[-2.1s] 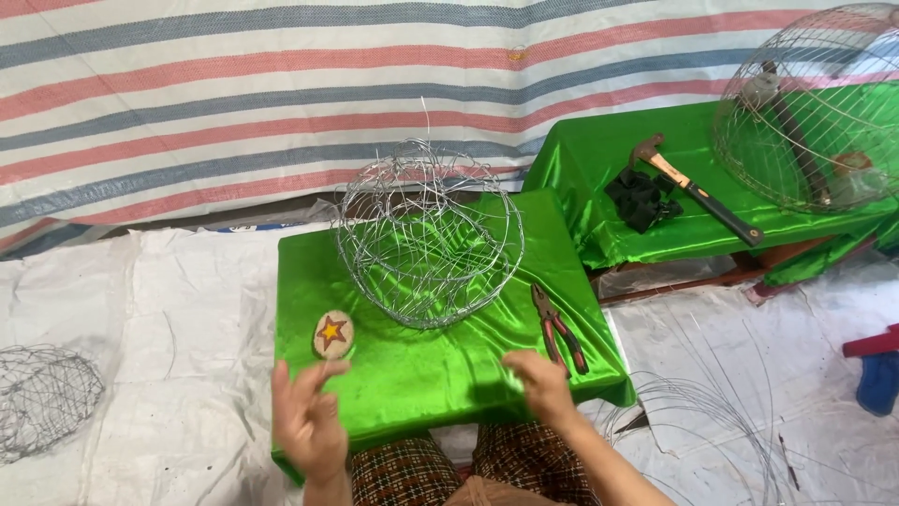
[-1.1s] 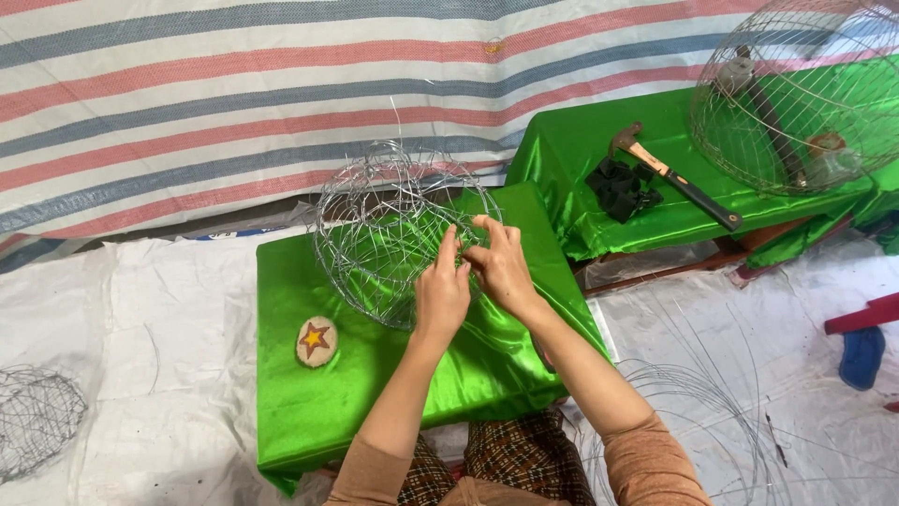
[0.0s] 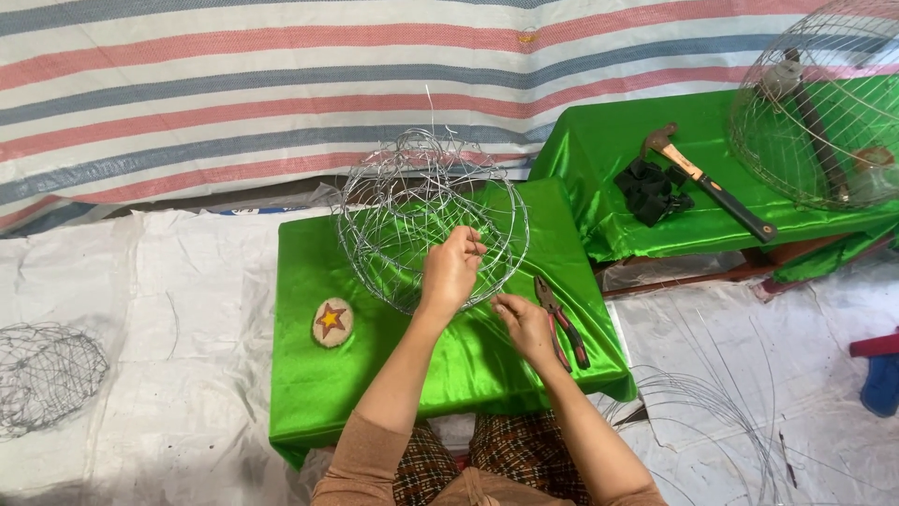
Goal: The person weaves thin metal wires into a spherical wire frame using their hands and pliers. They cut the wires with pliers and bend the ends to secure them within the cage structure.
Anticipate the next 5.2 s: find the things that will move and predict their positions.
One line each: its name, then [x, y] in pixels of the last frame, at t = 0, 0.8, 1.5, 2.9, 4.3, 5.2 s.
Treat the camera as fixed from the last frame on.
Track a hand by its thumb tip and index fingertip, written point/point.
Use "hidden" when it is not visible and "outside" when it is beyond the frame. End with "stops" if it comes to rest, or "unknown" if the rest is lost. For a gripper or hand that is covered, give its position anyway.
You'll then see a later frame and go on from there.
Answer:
thin wire strand: [489, 277] [485, 286] [486, 294] [486, 268] [468, 228] [460, 231]
left hand: [473, 259]/[480, 237] [464, 271]/[474, 241] [464, 269]/[477, 250] [470, 257]/[476, 256] [473, 260]/[471, 246] [469, 272]/[453, 228]
right hand: [497, 307]/[492, 300] [492, 314]/[486, 307] [493, 337]/[485, 332] [486, 317]/[492, 281] [460, 209]/[463, 206] [462, 215]/[455, 213]

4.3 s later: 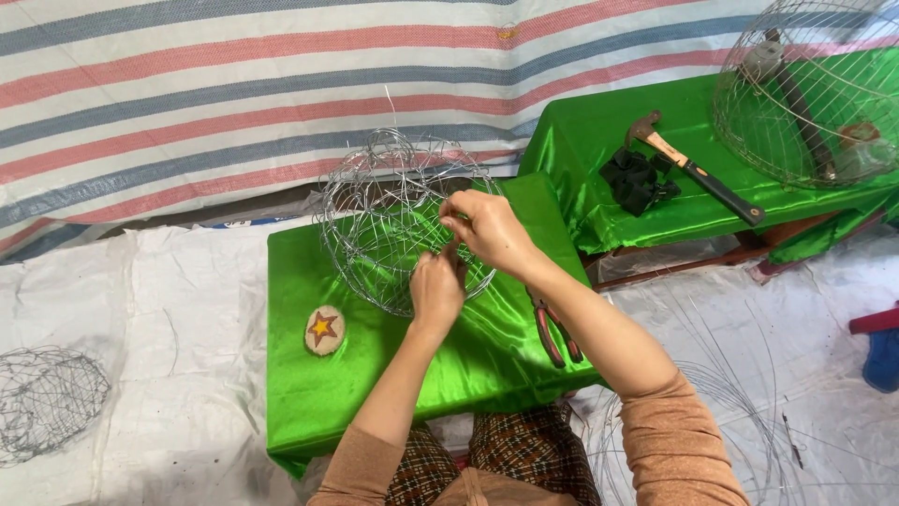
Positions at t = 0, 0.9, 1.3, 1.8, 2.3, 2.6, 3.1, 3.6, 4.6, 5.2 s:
thin wire strand: [452, 239] [443, 243] [442, 248] [447, 259] stops
left hand: [460, 271]/[457, 256] [456, 283]/[436, 240] [462, 271]/[431, 240] [460, 272]/[448, 257] [455, 276]/[437, 248] [455, 278]/[435, 240] [447, 279]/[434, 237] [453, 272]/[444, 245] [460, 272]/[445, 270] [441, 275]/[440, 253]
right hand: [441, 220]/[445, 217] [443, 227]/[435, 226] [443, 235]/[433, 232] [453, 269]/[458, 268] [443, 269]/[453, 259] [442, 265]/[450, 258] [446, 264]/[447, 234] [443, 264]/[442, 255] [445, 254]/[447, 252] [443, 255]/[446, 252]

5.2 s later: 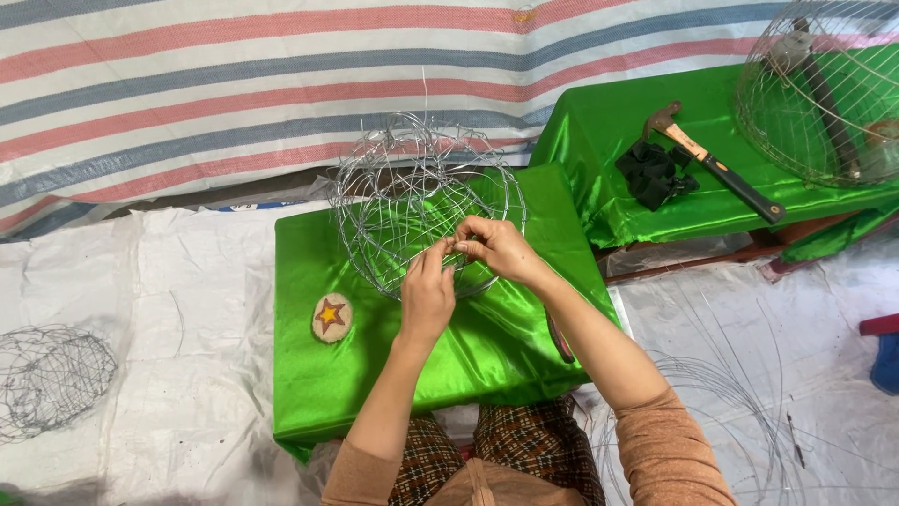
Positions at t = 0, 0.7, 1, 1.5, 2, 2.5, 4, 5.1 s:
left hand: [451, 267]/[450, 244] [441, 258]/[442, 240] [455, 266]/[443, 246] [458, 266]/[450, 256] [452, 263]/[446, 249] [441, 245]/[433, 231] [445, 226]/[444, 224] [437, 227]/[442, 225]

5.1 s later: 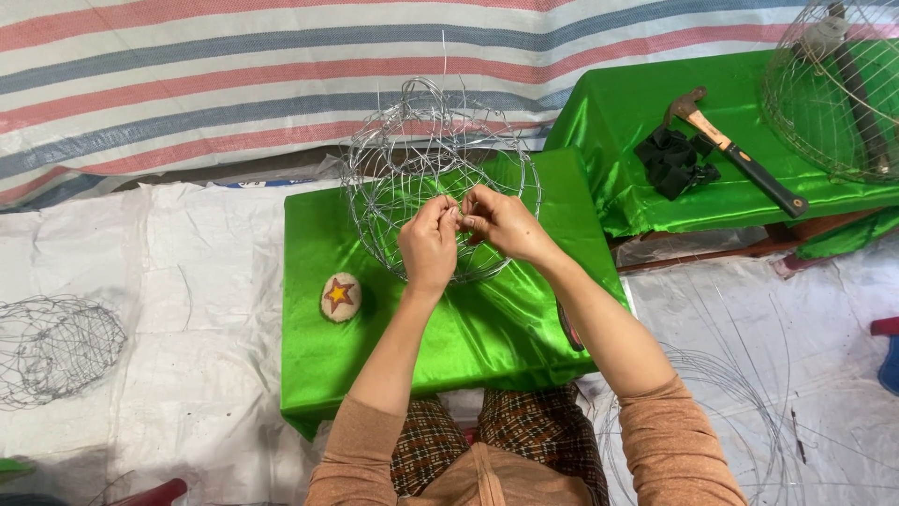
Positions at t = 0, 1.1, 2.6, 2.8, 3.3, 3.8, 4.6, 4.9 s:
spherical wire frame: [441, 183] [441, 186] [441, 190] [442, 192] [439, 202] [438, 209] [427, 206] [432, 202]
thin wire strand: [459, 219] [459, 289] [482, 247] [502, 297] [509, 300] [509, 300] [476, 272] [483, 283]
left hand: [453, 208]/[458, 206] [466, 245]/[472, 247] [465, 254]/[463, 260] [463, 252]/[467, 251] [478, 286]/[487, 281] [524, 285]/[517, 304] [425, 174]/[445, 201] [464, 184]/[458, 172]
right hand: [457, 223]/[459, 217] [489, 255]/[468, 250] [479, 254]/[462, 234] [472, 252]/[462, 254] [477, 245]/[471, 246] [464, 254]/[458, 251] [456, 277]/[442, 274] [467, 272]/[456, 274]

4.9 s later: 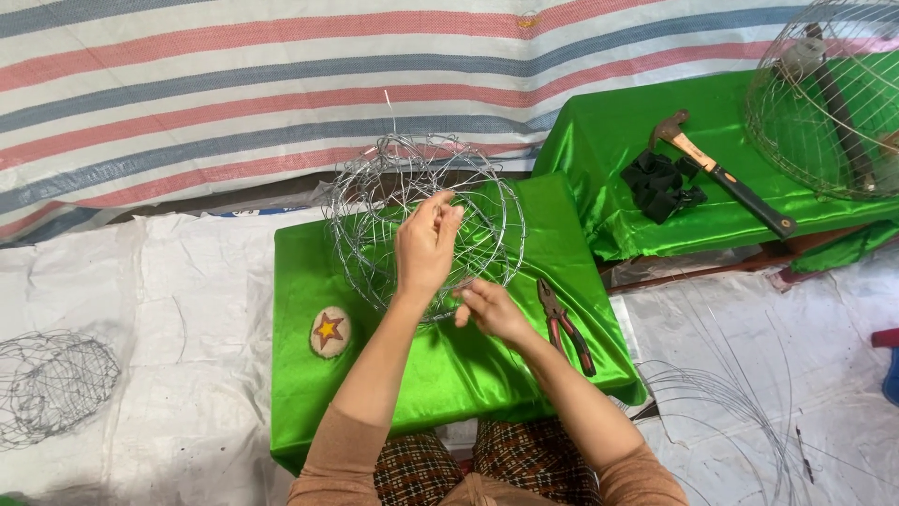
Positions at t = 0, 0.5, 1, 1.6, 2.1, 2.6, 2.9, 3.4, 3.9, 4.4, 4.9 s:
thin wire strand: [480, 302] [532, 398] [500, 376] [522, 282] [538, 304] [533, 309] [541, 322] [544, 345] [539, 327] [533, 317] [533, 307]
red-handled pliers: [560, 322] [560, 322] [560, 322] [565, 320] [567, 386] [525, 392] [524, 396] [518, 390] [523, 383] [522, 381] [528, 385]
left hand: [457, 208]/[451, 196] [457, 242]/[455, 210] [500, 381]/[513, 389] [480, 354]/[491, 348] [484, 363]/[496, 360] [475, 368]/[486, 367] [480, 370]/[489, 379] [475, 365]/[484, 374] [473, 367]/[477, 364] [475, 357]/[481, 355] [480, 359]/[489, 353]
right hand: [464, 291]/[453, 294] [495, 344]/[485, 346] [497, 362]/[489, 366] [561, 348]/[573, 345] [574, 431]/[578, 418] [542, 438]/[542, 420] [541, 441]/[542, 424] [528, 424]/[534, 425] [532, 435]/[534, 419] [526, 418]/[544, 424] [533, 426]/[547, 421]

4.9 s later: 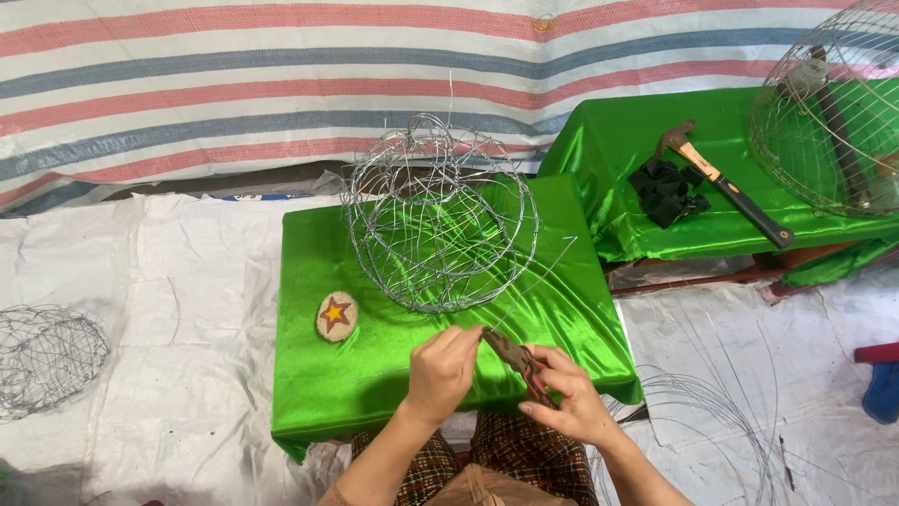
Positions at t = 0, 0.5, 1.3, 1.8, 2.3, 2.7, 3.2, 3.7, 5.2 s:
thin wire strand: [528, 291] [526, 298] [531, 312] [529, 300] [536, 306] [541, 319] [527, 292] [468, 293] [474, 266]
red-handled pliers: [521, 363] [519, 364] [522, 361] [522, 366] [523, 375] [520, 370] [530, 357] [576, 311] [556, 322]
left hand: [475, 337]/[484, 332] [474, 340]/[479, 338] [468, 334]/[473, 349] [478, 347]/[487, 359] [478, 359]/[478, 376] [474, 350]/[476, 364] [473, 343]/[482, 334] [448, 333]/[460, 326] [462, 254]/[466, 249]
right hand: [523, 406]/[536, 402] [525, 401]/[539, 402] [536, 384]/[548, 388] [531, 405]/[551, 411] [537, 417]/[559, 414] [528, 401]/[541, 404] [537, 404]/[551, 402] [555, 331]/[570, 333] [468, 290]/[470, 272]

